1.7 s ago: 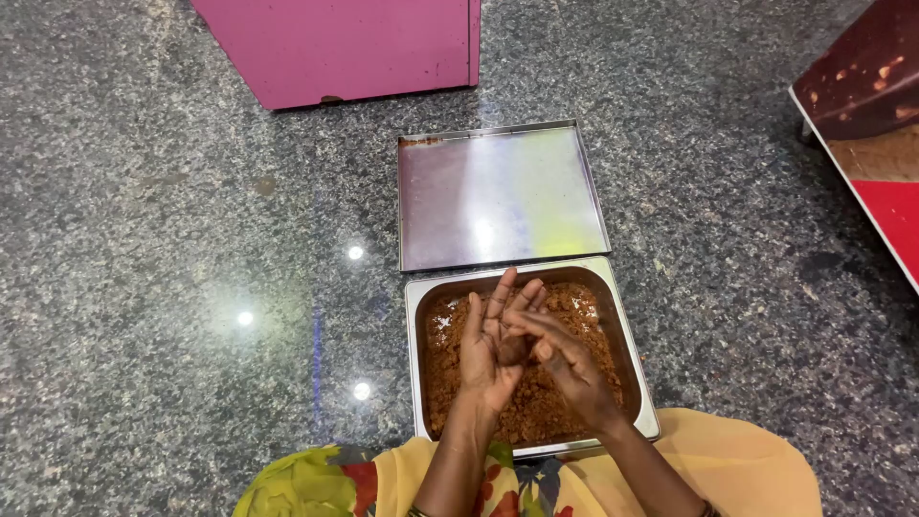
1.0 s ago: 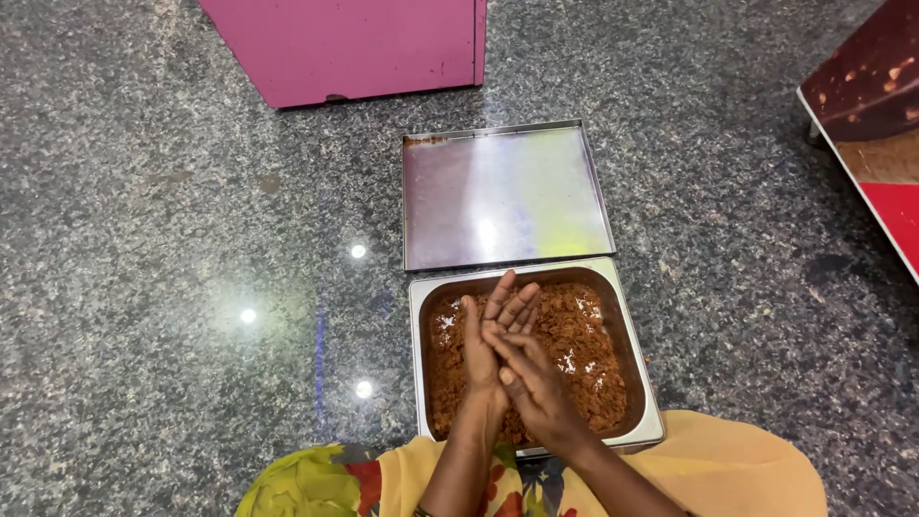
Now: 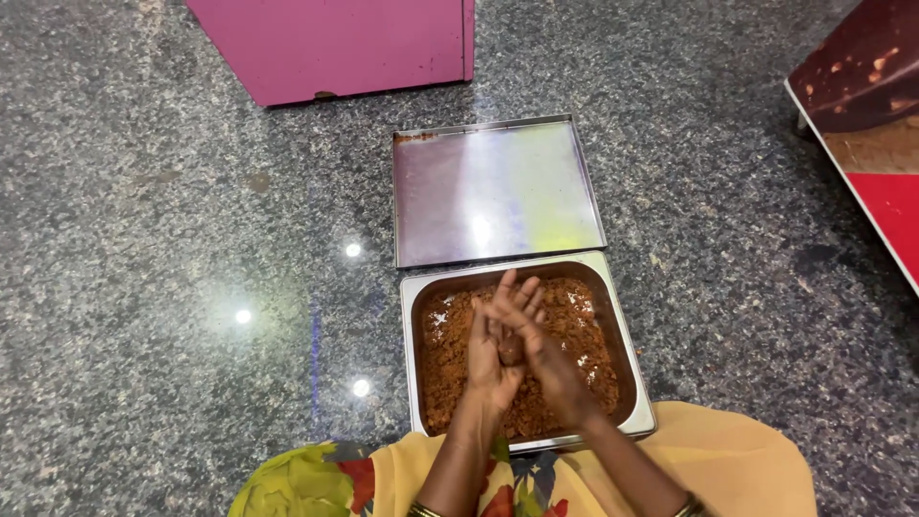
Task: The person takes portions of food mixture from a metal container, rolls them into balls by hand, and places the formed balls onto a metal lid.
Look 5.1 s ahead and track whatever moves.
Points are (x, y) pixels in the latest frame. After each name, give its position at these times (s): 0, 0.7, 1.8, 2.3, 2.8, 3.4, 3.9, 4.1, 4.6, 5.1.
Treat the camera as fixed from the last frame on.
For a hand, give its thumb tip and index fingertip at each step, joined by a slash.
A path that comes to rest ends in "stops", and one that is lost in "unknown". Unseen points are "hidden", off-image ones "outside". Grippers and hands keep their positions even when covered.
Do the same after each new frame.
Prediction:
brown food ball: (510, 349) (501, 340) (559, 196) stops
left hand: (471, 297)/(509, 270) (450, 295)/(487, 266) (463, 289)/(489, 278) (481, 342)/(500, 329) (469, 340)/(484, 330) stops
right hand: (538, 339)/(495, 310) (491, 357)/(486, 326) (573, 229)/(568, 216) (534, 372)/(538, 350) (543, 327)/(546, 322) (547, 321)/(541, 321) (547, 315)/(555, 348) (544, 332)/(538, 322) (563, 314)/(563, 351) (580, 319)/(555, 329)

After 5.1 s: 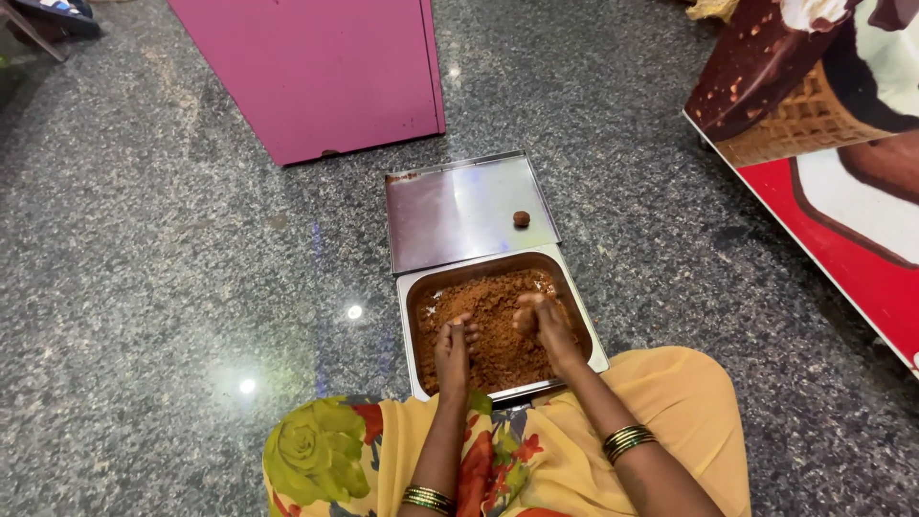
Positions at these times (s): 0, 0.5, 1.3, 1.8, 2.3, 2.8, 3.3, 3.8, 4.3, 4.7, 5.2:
brown food ball: (527, 320) (550, 324) (547, 306) (535, 295) (522, 283) (518, 290) (514, 296) (505, 293) (513, 291) stops
left hand: (457, 320)/(471, 317) (454, 320)/(471, 316) (453, 317)/(471, 316) (462, 263)/(482, 260) (468, 268)/(483, 265) (463, 268)/(481, 266) (458, 267)/(476, 264) stops
right hand: (539, 293)/(522, 307) (559, 288)/(550, 325) (551, 267)/(547, 297) (532, 250)/(531, 290) (518, 255)/(514, 278) (506, 282)/(501, 309) (512, 269)/(508, 298) (505, 267)/(501, 288) (523, 263)/(524, 301) (511, 263)/(501, 279) (510, 281)/(513, 316)

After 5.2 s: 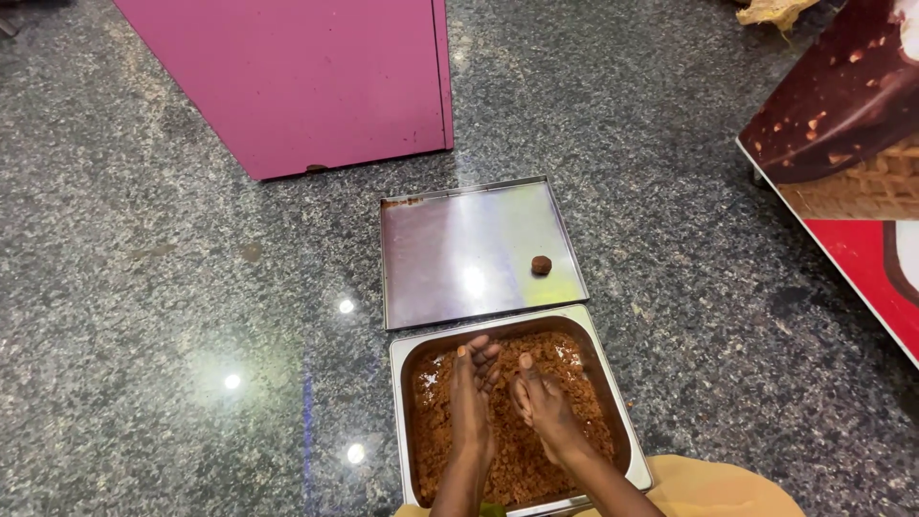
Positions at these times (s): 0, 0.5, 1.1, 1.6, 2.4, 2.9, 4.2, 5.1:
brown food ball: (542, 391) (539, 394) (523, 399) hidden hidden (545, 386) hidden hidden
right hand: (532, 366)/(533, 409) (533, 355)/(529, 382) (526, 360)/(514, 381) (555, 350)/(549, 396) (549, 354)/(545, 396) (527, 360)/(520, 366) (523, 369)/(531, 411) (533, 354)/(537, 400)

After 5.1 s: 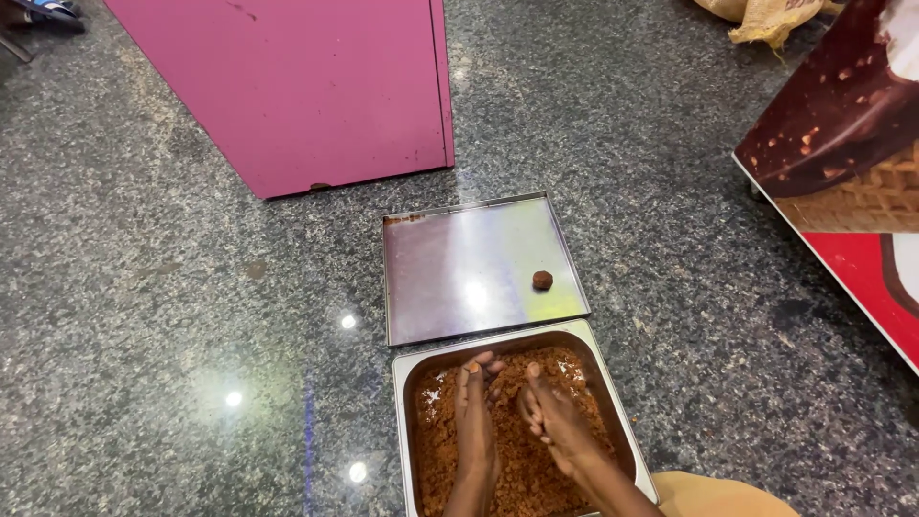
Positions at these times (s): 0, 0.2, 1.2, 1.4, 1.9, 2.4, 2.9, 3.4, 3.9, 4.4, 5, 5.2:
brown food ball: hidden hidden (531, 410) (570, 387) (563, 395) (557, 404) (528, 404) hidden hidden hidden (545, 452) (552, 449)
left hand: (474, 368)/(489, 357) (471, 369)/(487, 357) (469, 368)/(485, 357) (471, 367)/(488, 357) (472, 366)/(490, 356) (472, 367)/(489, 357) (471, 367)/(488, 357) (472, 369)/(489, 358) (449, 368)/(485, 348) (453, 372)/(488, 338) (477, 436)/(488, 396) (477, 461)/(493, 422)
right hand: (535, 370)/(539, 417) (520, 379)/(524, 422) (532, 364)/(524, 396) (567, 355)/(556, 374) (563, 358)/(560, 405) (551, 358)/(549, 400) (536, 368)/(520, 390) (574, 348)/(567, 398) (490, 425)/(471, 387) (485, 436)/(467, 395) (544, 408)/(539, 432) (554, 403)/(554, 447)

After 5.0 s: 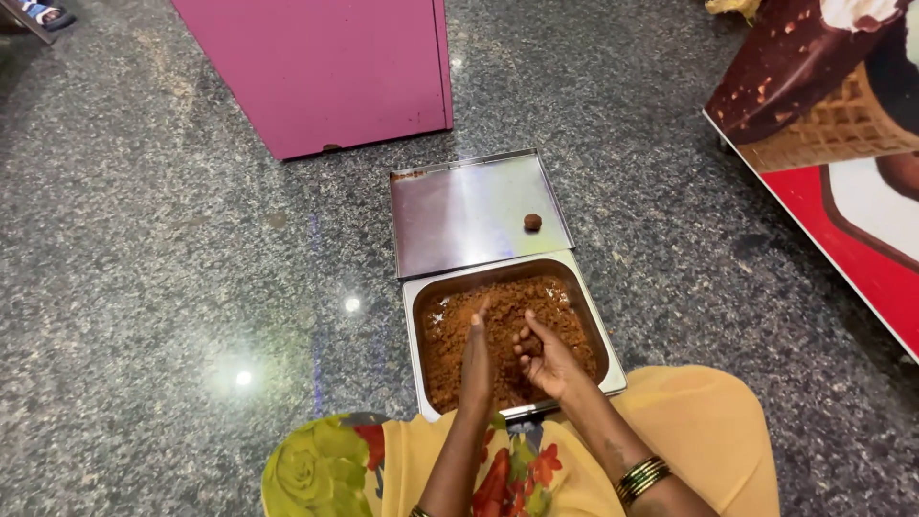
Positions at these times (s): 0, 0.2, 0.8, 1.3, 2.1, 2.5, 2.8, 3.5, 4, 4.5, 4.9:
brown food ball: (531, 346) (537, 343) (553, 335) hidden hidden (532, 312) (520, 318) (493, 330) (485, 333) stops
left hand: (474, 318)/(483, 299) (475, 336)/(488, 318) (471, 342)/(483, 329) (473, 340)/(484, 329) (476, 286)/(492, 279) (475, 285)/(490, 278) (475, 291)/(497, 281) (454, 287)/(483, 266) (446, 283)/(474, 261) (451, 276)/(481, 246) (445, 278)/(477, 256)
right hand: (530, 311)/(527, 331) (538, 304)/(539, 340) (561, 311)/(547, 326) (546, 318)/(552, 357) (548, 266)/(545, 305) (523, 273)/(518, 292) (528, 282)/(523, 320) (510, 291)/(487, 266) (480, 339)/(471, 308) (498, 311)/(478, 286) (494, 314)/(484, 284)

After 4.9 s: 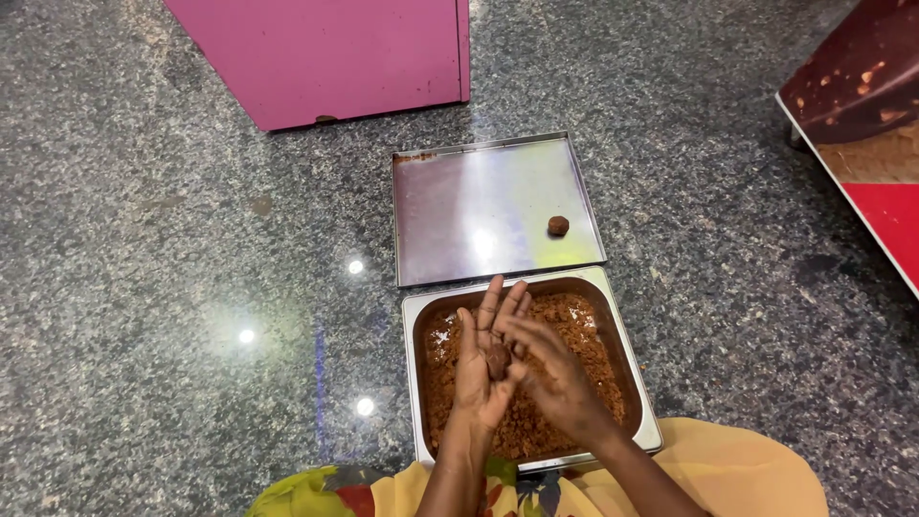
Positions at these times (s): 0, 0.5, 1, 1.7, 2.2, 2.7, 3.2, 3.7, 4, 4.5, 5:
brown food ball: (497, 359) (541, 252) (541, 237) stops
clump of brown food mixture: hidden hidden hidden hidden hidden hidden (473, 413) (500, 401) (519, 382) (536, 378) (587, 385)
left hand: (456, 308)/(496, 277) (454, 311)/(465, 290) (449, 310)/(467, 287) (442, 321)/(462, 295) (433, 366)/(458, 338) (422, 363)/(442, 337) (461, 411)/(443, 383) (495, 411)/(471, 387) (509, 389)/(500, 376) (508, 384)/(507, 372) (513, 413)/(501, 391)
right hand: (516, 367)/(504, 319) (532, 261)/(530, 241) (542, 353)/(545, 316) (564, 345)/(543, 336) (547, 350)/(543, 361) (503, 404)/(508, 370) (555, 351)/(547, 340) (504, 419)/(485, 386) (509, 405)/(501, 377) (524, 382)/(521, 364) (588, 337)/(583, 369)

